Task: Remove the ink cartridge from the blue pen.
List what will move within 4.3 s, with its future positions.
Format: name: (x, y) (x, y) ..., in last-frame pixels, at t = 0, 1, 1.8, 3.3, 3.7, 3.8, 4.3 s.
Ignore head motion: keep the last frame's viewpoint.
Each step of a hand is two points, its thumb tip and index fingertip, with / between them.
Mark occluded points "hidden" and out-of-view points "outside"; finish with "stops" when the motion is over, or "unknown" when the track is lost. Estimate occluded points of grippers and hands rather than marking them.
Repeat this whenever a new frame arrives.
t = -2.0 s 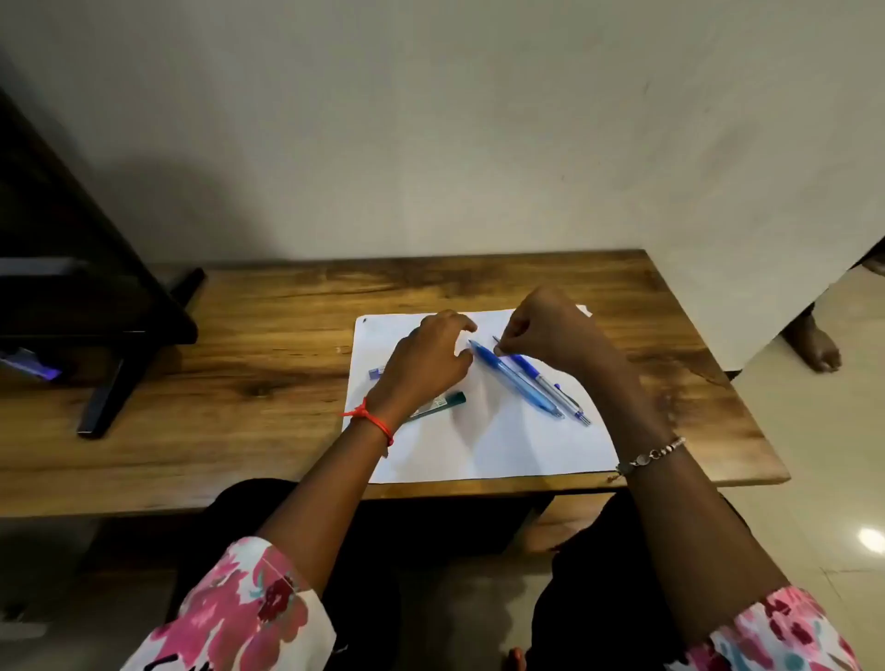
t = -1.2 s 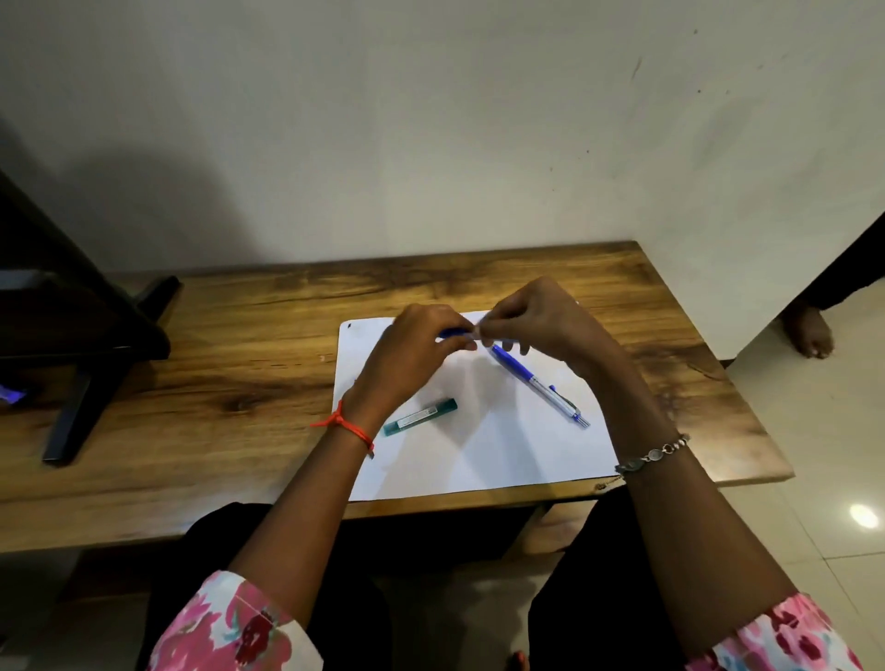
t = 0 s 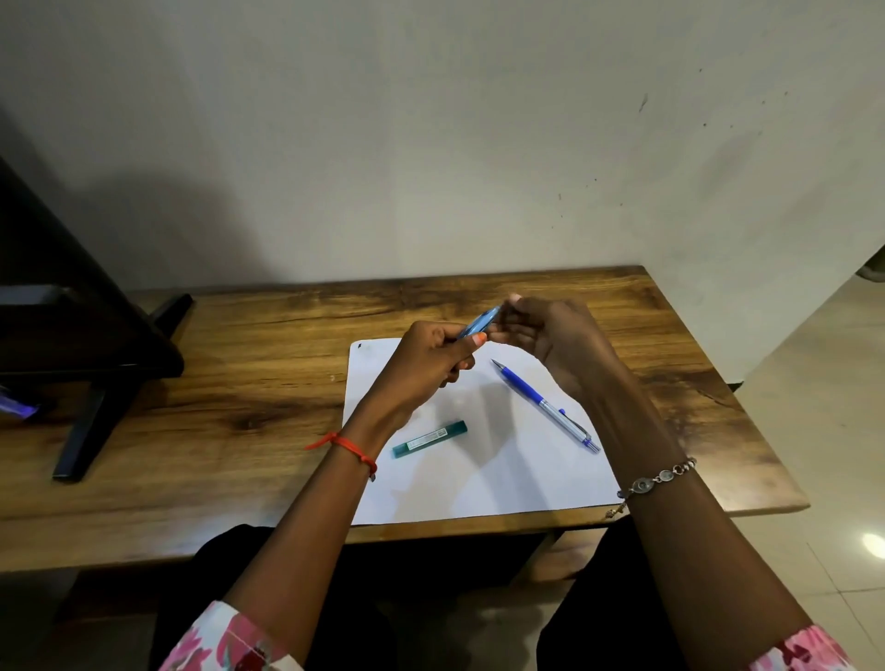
light blue mechanical pencil: (472, 329) (475, 339) (444, 342) (448, 348) (457, 355) (447, 351) (442, 364)
left hand: (481, 330)/(493, 332) (486, 340)/(493, 346) (454, 345)/(457, 353) (457, 356)/(453, 352) (462, 369)/(463, 363) (443, 370)/(441, 352) (397, 351)/(410, 338)
right hand: (512, 298)/(496, 308) (502, 319)/(501, 323) (509, 349)/(503, 352) (503, 354)/(492, 344) (464, 355)/(455, 334) (467, 350)/(459, 333) (470, 367)/(473, 346)

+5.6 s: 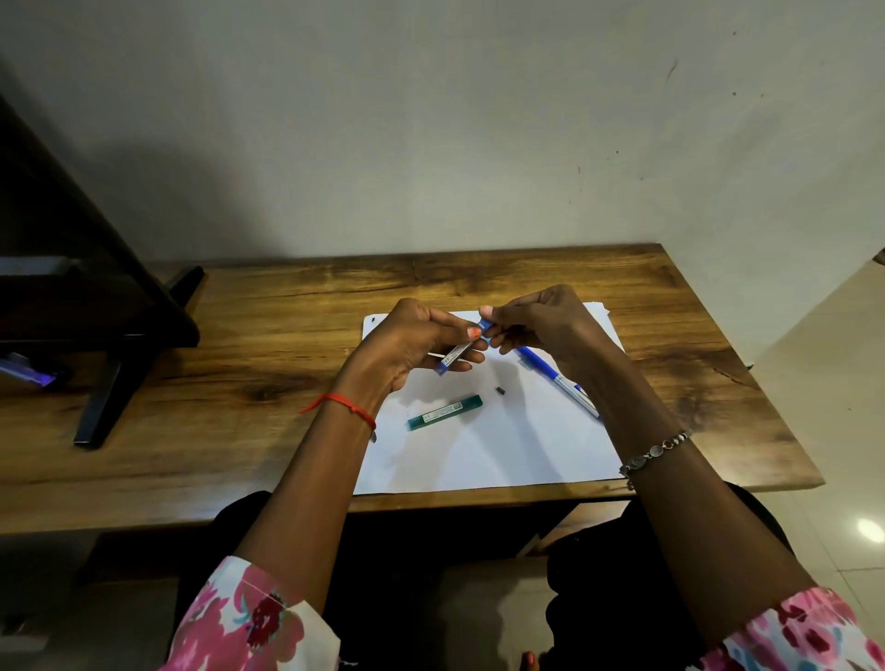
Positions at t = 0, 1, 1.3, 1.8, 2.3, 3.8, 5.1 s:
blue lead refill case: (463, 346) (460, 331) (459, 329) (462, 328) (460, 320) (457, 316) (471, 320)
left hand: (477, 334)/(482, 336) (469, 315)/(469, 324) (462, 315)/(463, 323) (462, 317)/(467, 320) (462, 305)/(477, 300) (453, 305)/(472, 297) (465, 318)/(482, 302)
right hand: (483, 311)/(481, 317) (483, 339)/(477, 338) (485, 340)/(475, 337) (487, 333)/(481, 337) (491, 292)/(499, 312) (508, 304)/(501, 302) (483, 326)/(484, 299)

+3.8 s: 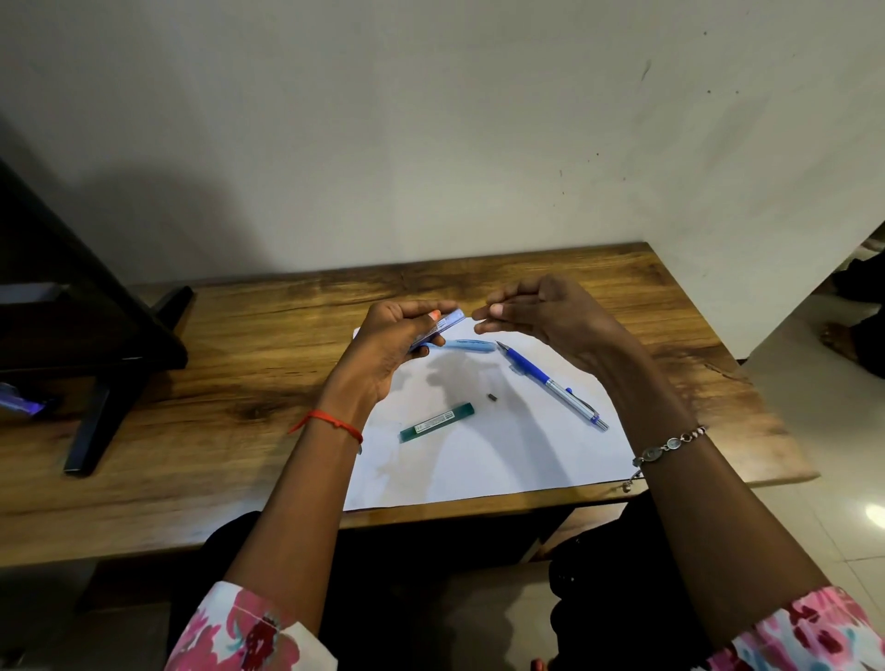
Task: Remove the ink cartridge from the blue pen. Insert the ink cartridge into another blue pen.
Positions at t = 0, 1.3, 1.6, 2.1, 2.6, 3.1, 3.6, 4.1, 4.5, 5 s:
light blue mechanical pencil: (462, 344) (462, 344) (462, 344) (462, 344) (462, 344) (462, 338) (453, 289) (459, 288) stops
blue lead refill case: (438, 328) (450, 332) (449, 338) (419, 381) (437, 377) stops
thin pencil lead: hidden hidden hidden hidden hidden hidden (530, 237) (527, 239) (523, 241) (506, 255)
left hand: (440, 314)/(458, 305) (453, 327)/(468, 310) (454, 329)/(465, 307) (429, 314)/(438, 298) (454, 328)/(465, 313) (451, 337)/(453, 321) (447, 303)/(455, 290) stops
right hand: (494, 311)/(487, 308) (470, 333)/(469, 307) (469, 344)/(463, 313) (454, 377)/(452, 354) (484, 303)/(481, 308) (518, 280)/(513, 281) (517, 244)/(517, 233) (516, 244)/(518, 234) (516, 244)/(519, 235) (498, 258)/(502, 241)

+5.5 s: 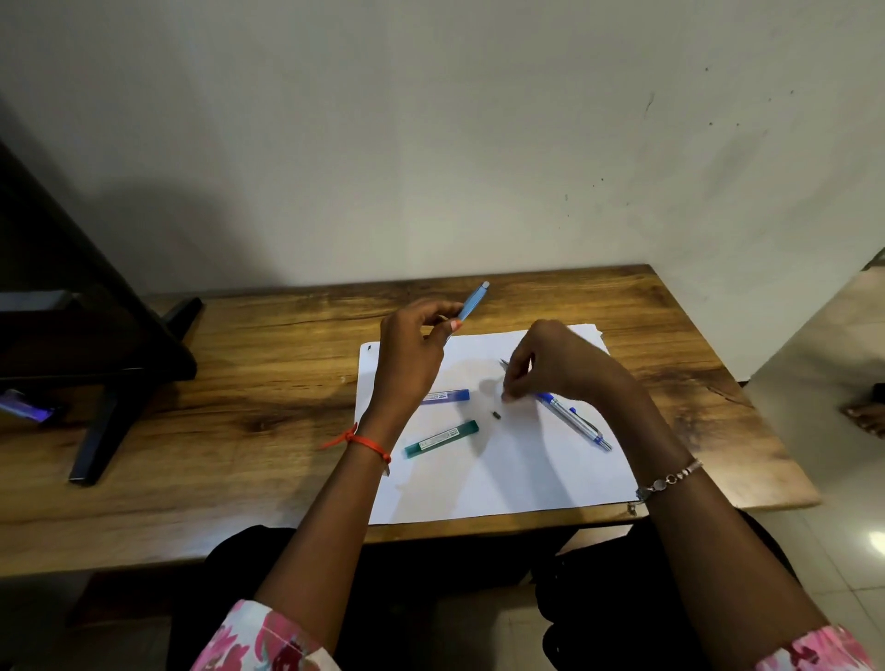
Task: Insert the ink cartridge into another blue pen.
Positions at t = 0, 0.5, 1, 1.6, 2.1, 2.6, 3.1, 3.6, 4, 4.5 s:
light blue mechanical pencil: (469, 306) (470, 306) (473, 306) (479, 313) (479, 313) (480, 314) (481, 320) (474, 313) stops
small dark eraser plug: (496, 415) hidden hidden (501, 290) (497, 290) (497, 292) (496, 298) (497, 284) stops
right hand: (506, 401)/(505, 390) (496, 411)/(494, 399) (496, 322)/(495, 318) (507, 287)/(502, 278) (505, 290)/(497, 278) (503, 294)/(494, 286) (501, 301)/(495, 291) (527, 375)/(512, 364) (527, 388)/(507, 378) (509, 386)/(494, 378)

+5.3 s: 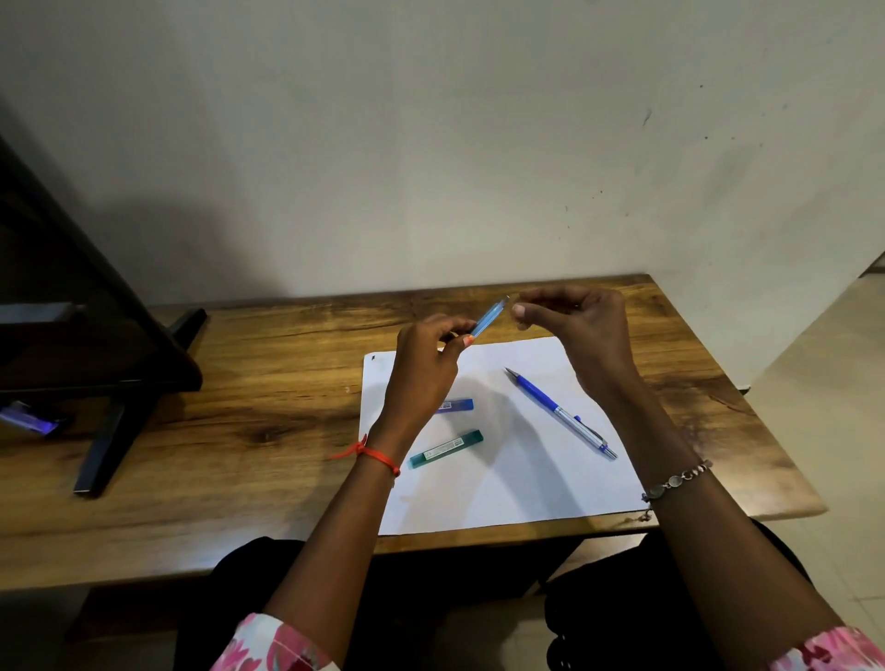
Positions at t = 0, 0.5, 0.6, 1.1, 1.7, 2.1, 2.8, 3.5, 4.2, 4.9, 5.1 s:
light blue mechanical pencil: (483, 324) (484, 329) (484, 330) (489, 333) (490, 323) (566, 245) (576, 256) (576, 253) stops
left hand: (464, 333)/(470, 319) (467, 338)/(472, 322) (467, 338)/(472, 324) (475, 340)/(475, 325) (486, 310)/(496, 305) (490, 323)/(510, 331) (505, 339)/(525, 341) (505, 342)/(522, 338) (507, 345)/(521, 342) stops
right hand: (515, 311)/(518, 294) (519, 305)/(520, 281) (519, 306)/(520, 281) (517, 310)/(510, 289) (511, 265)/(479, 283) (615, 172)/(582, 247) (622, 181)/(574, 243) (622, 180)/(554, 227) (619, 176)/(549, 224) (606, 174)/(540, 226) (605, 172)/(538, 229)

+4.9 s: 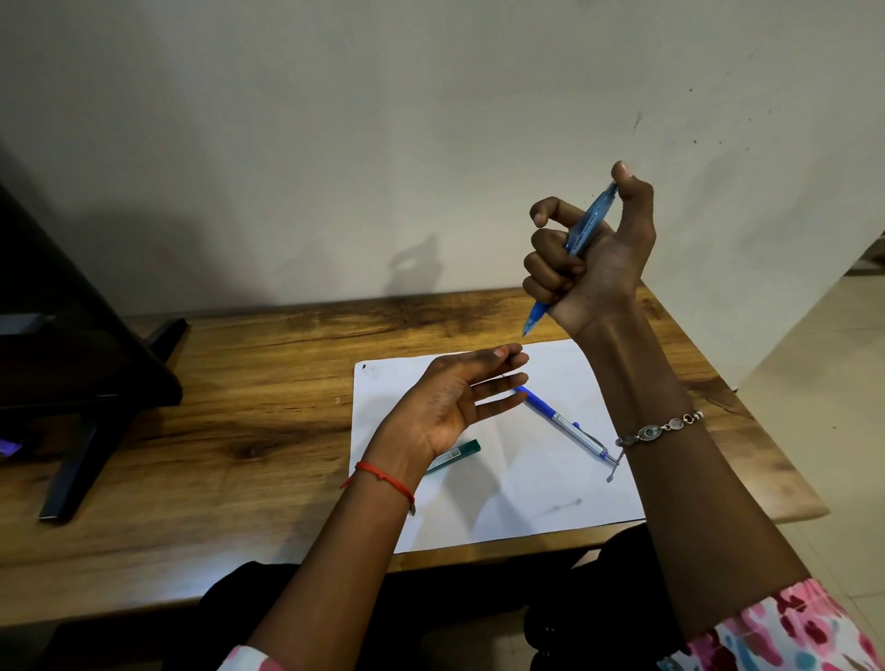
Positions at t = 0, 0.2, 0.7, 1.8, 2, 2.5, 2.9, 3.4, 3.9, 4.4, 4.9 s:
light blue mechanical pencil: (571, 253) (569, 252) (569, 255) (573, 260) (577, 254) (577, 253) (579, 255) (579, 258) (525, 285) (466, 317) (481, 368)
left hand: (507, 352)/(523, 351) (507, 352)/(523, 350) (510, 355)/(526, 352) (512, 356)/(527, 354) (512, 357)/(526, 355) (511, 355)/(526, 354) (511, 356)/(525, 355) (510, 357)/(524, 354) (482, 324)/(486, 319) (427, 309)/(432, 314) (406, 354)/(405, 340)
right hand: (604, 174)/(538, 227) (603, 172)/(536, 231) (600, 175)/(536, 227) (608, 189)/(558, 234) (616, 185)/(556, 231) (615, 184)/(554, 229) (618, 187)/(557, 230) (624, 193)/(562, 230) (589, 239)/(544, 282) (491, 318)/(481, 311) (481, 372)/(484, 363)

